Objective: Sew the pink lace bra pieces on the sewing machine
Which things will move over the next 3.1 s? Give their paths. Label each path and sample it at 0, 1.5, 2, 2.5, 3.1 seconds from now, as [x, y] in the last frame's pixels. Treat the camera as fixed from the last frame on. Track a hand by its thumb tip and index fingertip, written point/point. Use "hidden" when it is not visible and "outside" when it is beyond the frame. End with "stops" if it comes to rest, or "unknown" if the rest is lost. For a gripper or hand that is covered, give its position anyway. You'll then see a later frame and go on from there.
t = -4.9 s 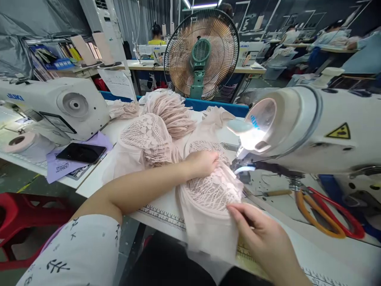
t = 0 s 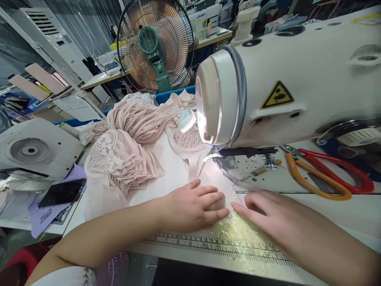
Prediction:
pink lace bra piece: [192, 147] [192, 130] [183, 116] [174, 100] [174, 100]
pink lace bra piece: [106, 157] [106, 157] [106, 157] [91, 176] [132, 211]
left hand: [214, 223]/[226, 211] [201, 171]/[205, 163] unknown
right hand: [263, 212]/[236, 208] [252, 206]/[221, 180] [237, 203]/[221, 189] [229, 196]/[217, 183] outside/[177, 271]

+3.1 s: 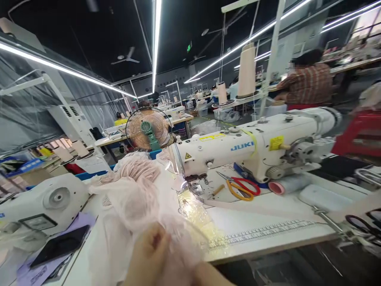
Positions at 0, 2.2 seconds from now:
pink lace bra piece: [146, 218] [186, 258]
left hand: [167, 230]/[160, 246] [173, 247]/[177, 247]
right hand: outside/[175, 266] [202, 232]/[203, 236]

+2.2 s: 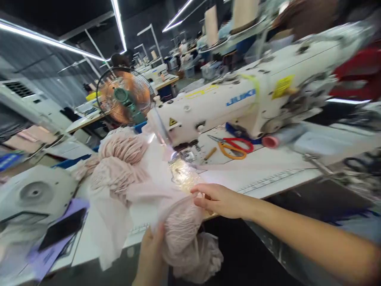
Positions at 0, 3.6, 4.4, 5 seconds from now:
pink lace bra piece: [179, 226] [209, 213] [196, 200] [186, 195]
left hand: [165, 221]/[170, 217] [188, 180]/[186, 176] [185, 176]/[183, 179] [190, 173]/[186, 174]

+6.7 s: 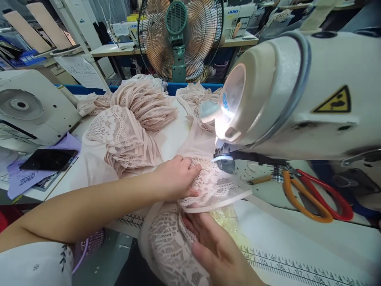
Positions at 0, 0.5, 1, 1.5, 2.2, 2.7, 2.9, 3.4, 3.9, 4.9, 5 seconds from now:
pink lace bra piece: [193, 199] [182, 200] [180, 201] [177, 186] [179, 174] [177, 167] [179, 166] [180, 179] [192, 186] stops
left hand: [198, 193]/[198, 167] [199, 191]/[202, 188] [208, 203]/[216, 195] [206, 183]/[212, 184] [206, 173]/[210, 175] [202, 160]/[209, 162] [201, 154]/[206, 157] [199, 180]/[195, 182] [192, 172]/[205, 168] [194, 172]/[204, 173] [191, 172]/[206, 177]
right hand: [194, 244]/[186, 200] [231, 202]/[224, 197] [238, 222]/[223, 210] [226, 206]/[219, 196] [225, 199]/[218, 190] [224, 202]/[217, 191] [226, 203]/[217, 192] [224, 219]/[220, 188] [220, 206]/[219, 213] [222, 214]/[208, 197] [223, 213]/[207, 196]

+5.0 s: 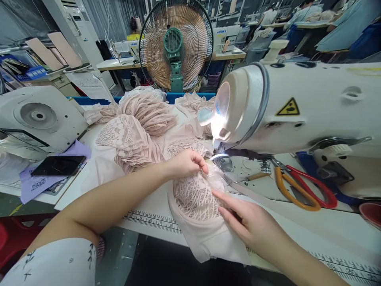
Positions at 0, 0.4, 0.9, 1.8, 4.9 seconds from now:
pink lace bra piece: [195, 184] [194, 185] [196, 184] [200, 186] [198, 164]
left hand: [194, 171]/[207, 175] [195, 170]/[196, 171] [198, 163]/[203, 164] [205, 172]/[209, 165] [192, 158]/[196, 141]
right hand: [224, 207]/[209, 193] [222, 205]/[209, 192] [222, 205]/[209, 190] [227, 193]/[219, 182] [230, 198]/[215, 176]

